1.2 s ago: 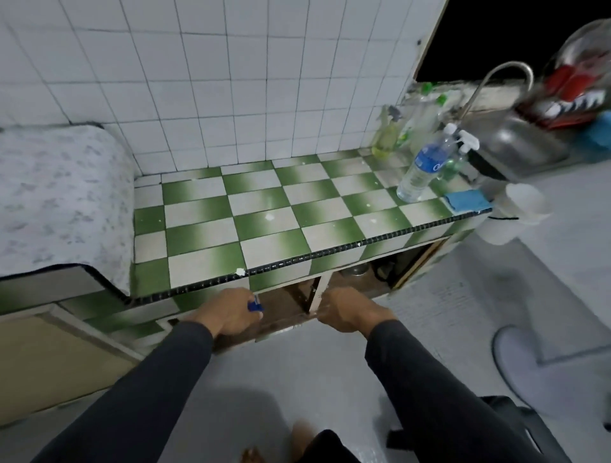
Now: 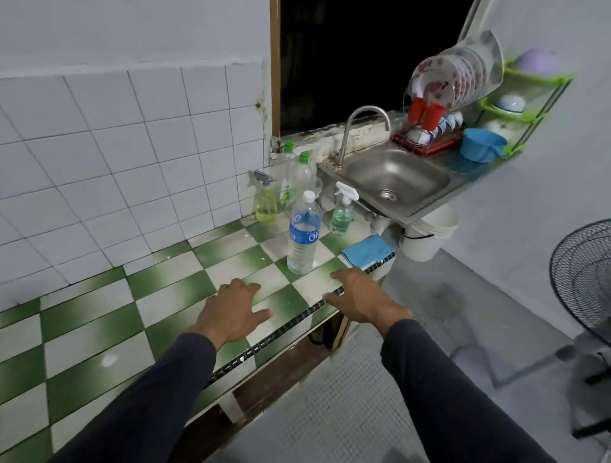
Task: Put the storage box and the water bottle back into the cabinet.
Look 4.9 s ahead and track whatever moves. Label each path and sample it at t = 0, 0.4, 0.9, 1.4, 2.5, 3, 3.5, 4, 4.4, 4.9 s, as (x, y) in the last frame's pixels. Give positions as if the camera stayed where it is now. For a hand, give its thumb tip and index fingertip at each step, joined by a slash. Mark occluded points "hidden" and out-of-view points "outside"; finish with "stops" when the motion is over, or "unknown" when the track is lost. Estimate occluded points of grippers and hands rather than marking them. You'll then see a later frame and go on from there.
clear water bottle with blue label: (304, 236) (304, 236) (304, 236) (303, 232) (303, 226) (302, 229) (294, 231) (289, 251) (287, 308) (247, 426)
left hand: (272, 309)/(258, 284) (290, 273)/(272, 243) (295, 262)/(275, 231) (305, 259)/(289, 228) (314, 246)/(301, 223) (313, 248)/(299, 227) (307, 256)/(291, 233) (307, 279)/(284, 251) (315, 341)/(283, 306) (283, 460)/(241, 408)
right hand: (325, 294)/(334, 271) (324, 250)/(333, 234) (305, 212)/(322, 196) (294, 211)/(303, 193) (296, 202)/(302, 196) (295, 204)/(300, 196) (280, 201)/(289, 192) (275, 227)/(284, 216) (270, 289)/(281, 275) (210, 437)/(227, 395)

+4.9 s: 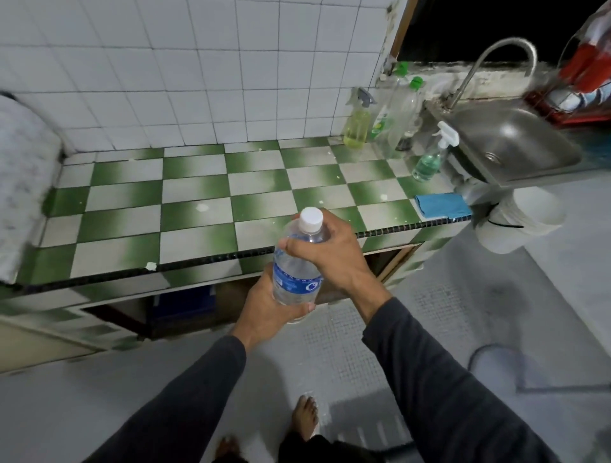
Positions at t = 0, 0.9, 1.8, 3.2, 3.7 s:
clear water bottle with blue label: (299, 266) (190, 308) (229, 317) (231, 286) (231, 283)
left hand: (317, 301)/(296, 258) (230, 332)/(205, 293) (247, 337)/(233, 314) (244, 299)/(233, 282) (244, 294)/(235, 278)
right hand: (281, 241)/(297, 226) (160, 288)/(180, 264) (215, 312)/(222, 296) (222, 282)/(226, 276) (222, 279)/(227, 271)

